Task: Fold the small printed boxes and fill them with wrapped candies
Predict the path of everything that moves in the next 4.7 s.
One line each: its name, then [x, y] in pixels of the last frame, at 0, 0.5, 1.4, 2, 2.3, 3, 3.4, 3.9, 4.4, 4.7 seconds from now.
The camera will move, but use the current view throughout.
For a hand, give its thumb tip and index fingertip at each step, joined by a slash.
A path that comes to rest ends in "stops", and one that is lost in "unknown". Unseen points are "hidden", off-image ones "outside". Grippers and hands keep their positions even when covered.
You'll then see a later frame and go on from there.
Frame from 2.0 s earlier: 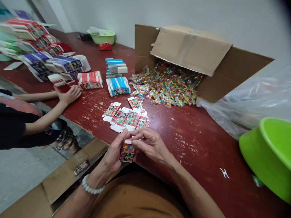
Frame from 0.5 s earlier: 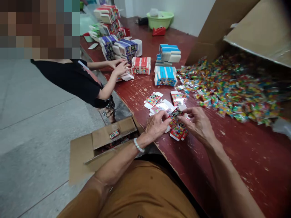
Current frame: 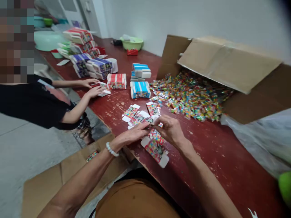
small red printed candy box: [150, 126] [154, 130] [158, 131] [161, 140] [159, 144] [159, 146] [159, 146] [146, 159] [133, 171] [141, 162]
left hand: [149, 133]/[152, 131] [163, 142]/[159, 144] [169, 134]/[164, 132] [165, 134]/[157, 126] [161, 133]/[158, 132] [161, 128]/[167, 144] [160, 128]/[165, 132] unknown

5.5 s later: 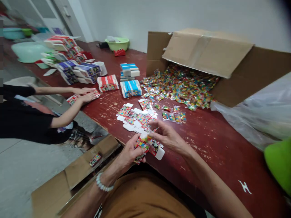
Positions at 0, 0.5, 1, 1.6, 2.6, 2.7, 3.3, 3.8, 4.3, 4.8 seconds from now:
small red printed candy box: [141, 149] [138, 153] [139, 151] [136, 150] [130, 153] [130, 153] [97, 157] hidden hidden hidden
small red printed candy box: [155, 147] [155, 147] [155, 147] [155, 147] [155, 147] [155, 147] [155, 147] [155, 147] [151, 145] [157, 157]
left hand: [149, 150]/[149, 140] [141, 137]/[147, 140] [139, 135]/[146, 137] [138, 131]/[147, 134] [130, 133]/[143, 134] [128, 133]/[142, 136] [96, 145]/[103, 146] unknown
right hand: [150, 135]/[147, 127] [144, 136]/[146, 130] [146, 132]/[148, 127] [144, 142]/[142, 143] [131, 140]/[137, 143] [131, 142]/[136, 145] [135, 150]/[131, 143] [138, 158]/[133, 155] [156, 144]/[157, 140] [155, 155]/[160, 151]

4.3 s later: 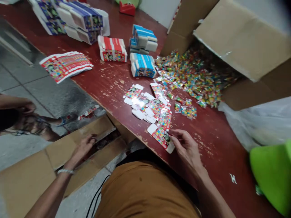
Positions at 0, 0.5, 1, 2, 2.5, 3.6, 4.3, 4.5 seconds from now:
small red printed candy box: [161, 137] [164, 149] [162, 151] [157, 147] [169, 139] [168, 149] [164, 145] [162, 146]
brown cardboard carton of finished boxes: [82, 160] [92, 171] stops
left hand: [100, 136]/[100, 135] [164, 147]/[168, 137] [182, 163]/[177, 158] [188, 155]/[175, 148] [177, 146]/[169, 127] [183, 141]/[167, 127] [177, 126]/[178, 138] [175, 129]/[170, 126]
right hand: [171, 138]/[171, 133] [166, 148]/[170, 144] [183, 143]/[178, 139] [186, 141]/[187, 128] [191, 138]/[184, 128] [184, 139]/[176, 136] [186, 138]/[179, 139] [190, 139]/[178, 141]

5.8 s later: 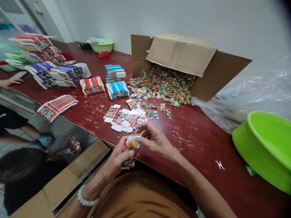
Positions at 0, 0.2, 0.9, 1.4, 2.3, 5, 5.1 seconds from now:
brown cardboard carton of finished boxes: [77, 185] [77, 185] [77, 185] [77, 185] [77, 185] hidden [99, 165]
left hand: [135, 150]/[135, 142] [128, 138]/[136, 137] [133, 141]/[136, 138] [125, 133]/[138, 135] [95, 152]/[90, 149] unknown
right hand: [136, 140]/[136, 133] [138, 136]/[138, 132] [133, 143]/[132, 141] [131, 145]/[133, 147] [151, 125]/[150, 124] [146, 123]/[148, 117] [152, 119]/[152, 116]

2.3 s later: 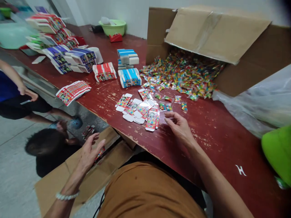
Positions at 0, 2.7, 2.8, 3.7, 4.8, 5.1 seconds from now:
small red printed candy box: hidden hidden hidden [145, 103] [147, 124] [151, 132]
brown cardboard carton of finished boxes: [91, 170] hidden [113, 157] stops
right hand: [165, 117]/[163, 116] [159, 114]/[161, 108] [165, 111]/[165, 107] [153, 110]/[157, 102] [151, 122]/[152, 120] [155, 122]/[156, 117]

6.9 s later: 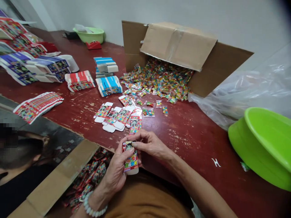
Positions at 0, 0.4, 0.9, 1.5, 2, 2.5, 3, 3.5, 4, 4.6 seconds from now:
small red printed candy box: [130, 157] [133, 171] [102, 188] [114, 164] [111, 168] [111, 168] [109, 168] hidden hidden hidden
small red printed candy box: [135, 124] [135, 124] [135, 124] [135, 124] [135, 124] [135, 124] [135, 124] [133, 125] [130, 146] [132, 137]
colorful wrapped candy packet: [165, 110] [165, 110] [167, 110] [112, 152] hidden hidden hidden hidden hidden hidden
left hand: [137, 148]/[132, 137] [137, 160]/[137, 151] [106, 186]/[110, 177] [116, 154]/[123, 151] [111, 147]/[121, 152] [108, 143]/[126, 143] [108, 143]/[124, 143] [95, 155]/[99, 149] [120, 146]/[121, 137] [135, 149]/[136, 137]
right hand: [132, 144]/[127, 143] [155, 118]/[153, 118] [167, 111]/[167, 112] [119, 148]/[116, 142] [114, 154]/[113, 154] [112, 154]/[115, 157] [112, 152]/[113, 155] [120, 155]/[120, 137] [131, 164]/[124, 156] [138, 141]/[143, 136]

